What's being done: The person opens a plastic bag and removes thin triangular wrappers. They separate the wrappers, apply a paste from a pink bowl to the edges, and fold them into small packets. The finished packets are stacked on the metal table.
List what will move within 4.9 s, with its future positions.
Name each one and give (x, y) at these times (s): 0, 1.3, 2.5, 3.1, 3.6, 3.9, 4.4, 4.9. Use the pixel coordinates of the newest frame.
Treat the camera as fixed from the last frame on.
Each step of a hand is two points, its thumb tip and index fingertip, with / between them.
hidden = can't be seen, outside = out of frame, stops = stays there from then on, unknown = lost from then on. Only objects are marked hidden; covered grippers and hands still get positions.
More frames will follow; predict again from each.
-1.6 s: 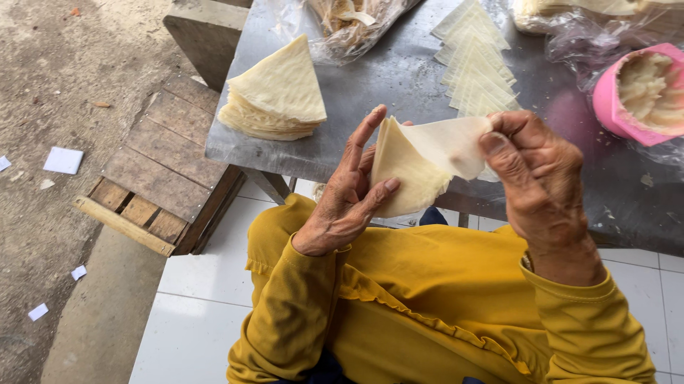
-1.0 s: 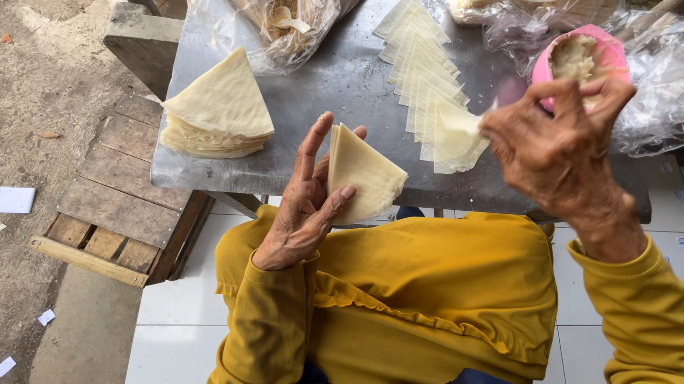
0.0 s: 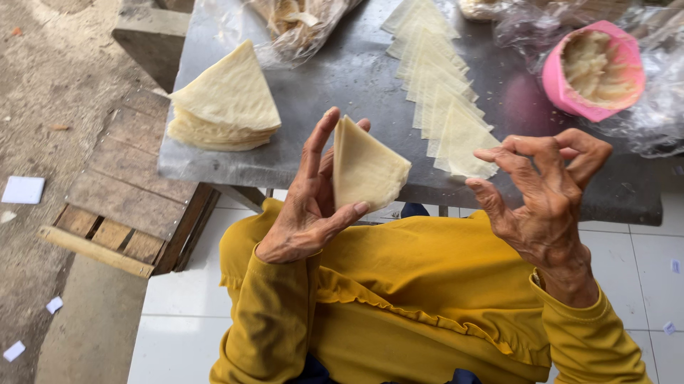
small stack of triangular wrappers: (366, 167) (352, 157) (353, 157) (352, 155) (355, 154) (355, 154) (360, 154) (370, 169)
thin triangular wrapper: hidden hidden hidden hidden (345, 165) (344, 169) (349, 164) (456, 114)
left hand: (366, 208)/(331, 112) (364, 211)/(326, 105) (358, 202)/(335, 107) (348, 206)/(339, 105) (353, 181)/(341, 106) (352, 178)/(342, 108) (363, 175)/(325, 103) (366, 186)/(327, 108)
right hand: (462, 185)/(479, 162) (373, 181)/(382, 170) (371, 183)/(375, 172) (372, 177)/(379, 166) (368, 176)/(374, 167) (378, 174)/(379, 168) (375, 202)/(383, 171) (493, 107)/(485, 110)

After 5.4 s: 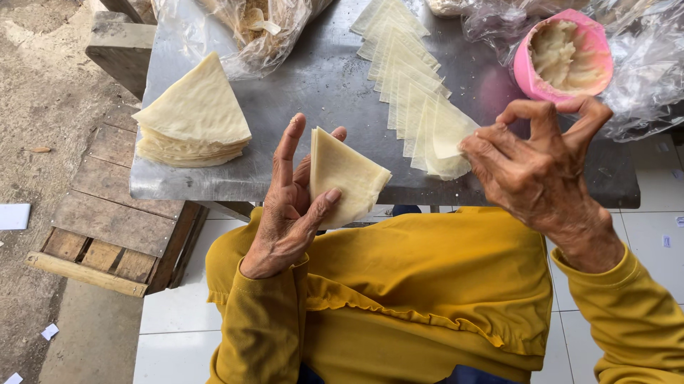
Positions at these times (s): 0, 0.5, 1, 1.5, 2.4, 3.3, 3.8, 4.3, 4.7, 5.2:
small stack of triangular wrappers: (345, 177) (344, 177) (335, 167) (328, 164) (334, 168) (344, 175) (345, 174) (344, 168) (217, 102) (191, 96)
thin triangular wrapper: (451, 137) (459, 150) (441, 162) (441, 162) (441, 162) hidden hidden hidden hidden hidden
thin triangular wrapper: hidden hidden hidden (343, 169) (353, 163) (459, 155) (463, 160) (465, 167) stops
left hand: (340, 193)/(297, 119) (337, 192)/(297, 118) (346, 222)/(289, 117) (348, 215)/(299, 118) (347, 196)/(310, 113) (337, 202)/(299, 120) (334, 198)/(300, 118) (344, 189)/(288, 112) (203, 93)/(74, 3) (191, 111)/(107, 54)
right hand: (467, 151)/(470, 141) (465, 178)/(464, 168) (432, 200)/(445, 176) (359, 193)/(355, 182) (379, 161)/(378, 154) (477, 173)/(475, 162) (474, 194)/(474, 178) (498, 236)/(500, 189) (468, 256)/(464, 234) (471, 252)/(463, 240)

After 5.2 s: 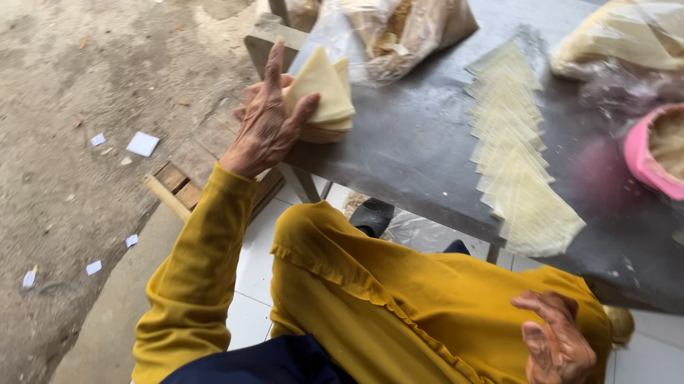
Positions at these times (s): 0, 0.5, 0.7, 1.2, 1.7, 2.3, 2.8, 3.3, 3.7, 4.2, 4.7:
pink bowl of paste: (662, 150) (662, 150) (662, 150) (662, 150) (662, 150) (662, 150) (662, 150) (683, 149) outside outside outside
left hand: (315, 103)/(275, 45) (341, 112)/(293, 48) (429, 159)/(426, 93) (440, 179)/(447, 105) (442, 184)/(452, 110) (602, 199)/(676, 102) (581, 184)/(649, 90) (561, 156)/(631, 71) (578, 175)/(656, 113) (570, 184)/(650, 134) (565, 182)/(645, 130)
right hand: (523, 319)/(519, 305) outside (679, 224)/outside (656, 219)/outside (658, 224)/(675, 190) (613, 205)/(657, 170) (611, 201)/(649, 152) (640, 213)/(653, 182) (621, 191)/(647, 166) (624, 203)/(658, 178) (618, 194)/(645, 167)

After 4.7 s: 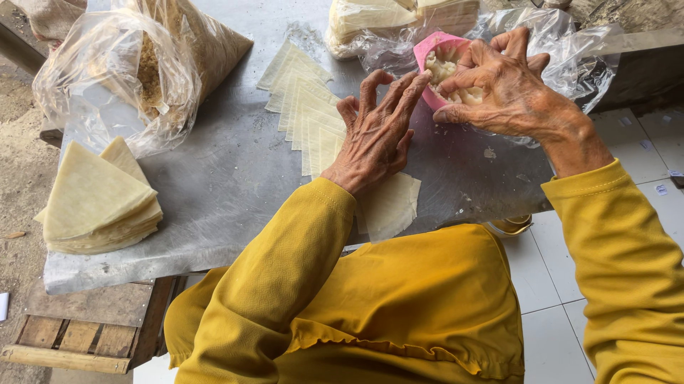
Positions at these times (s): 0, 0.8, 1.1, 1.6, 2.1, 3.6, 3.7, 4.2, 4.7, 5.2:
right hand: (442, 129)/(449, 97) (461, 132)/(467, 103) (453, 136)/(459, 94) (450, 135)/(462, 97) (450, 128)/(460, 93) (452, 134)/(466, 97) (451, 131)/(463, 96) (450, 133)/(465, 97) (457, 132)/(480, 101) (474, 113)/(492, 83)

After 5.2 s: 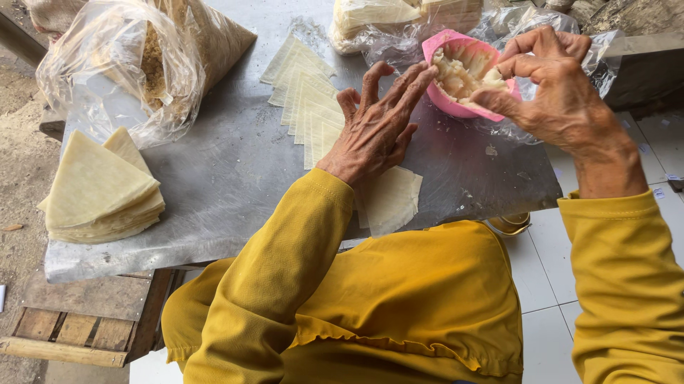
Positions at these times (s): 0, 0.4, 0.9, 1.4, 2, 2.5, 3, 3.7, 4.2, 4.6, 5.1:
left hand: (407, 131)/(430, 68) (368, 172)/(316, 73) (373, 188)/(310, 94) (380, 195)/(312, 93) (381, 196)/(315, 94) (382, 196)/(313, 95) (383, 197)/(308, 95) (380, 199)/(304, 96) (381, 197)/(303, 92) (380, 199)/(301, 95) (383, 195)/(329, 115)
right hand: (476, 111)/(494, 82) (442, 157)/(435, 139) (377, 181)/(379, 161) (380, 180)/(380, 149) (367, 166)/(361, 118) (356, 147)/(359, 95) (343, 123)/(346, 74) (315, 86)/(335, 48) (337, 109)/(334, 94) (328, 122)/(338, 89) (322, 98)/(328, 43)

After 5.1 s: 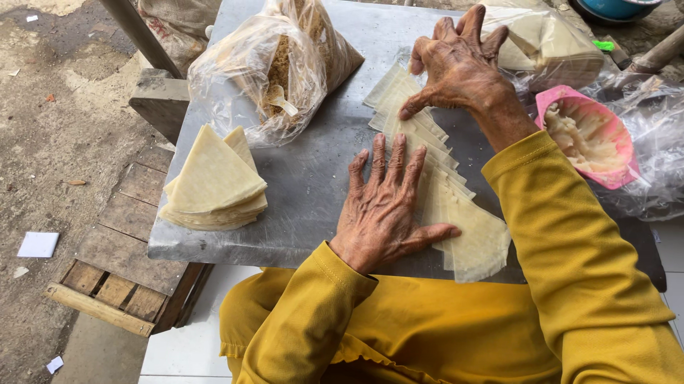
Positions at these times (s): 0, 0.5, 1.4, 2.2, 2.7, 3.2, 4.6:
right hand: (404, 124)/(420, 72) (407, 98)/(421, 36) unknown

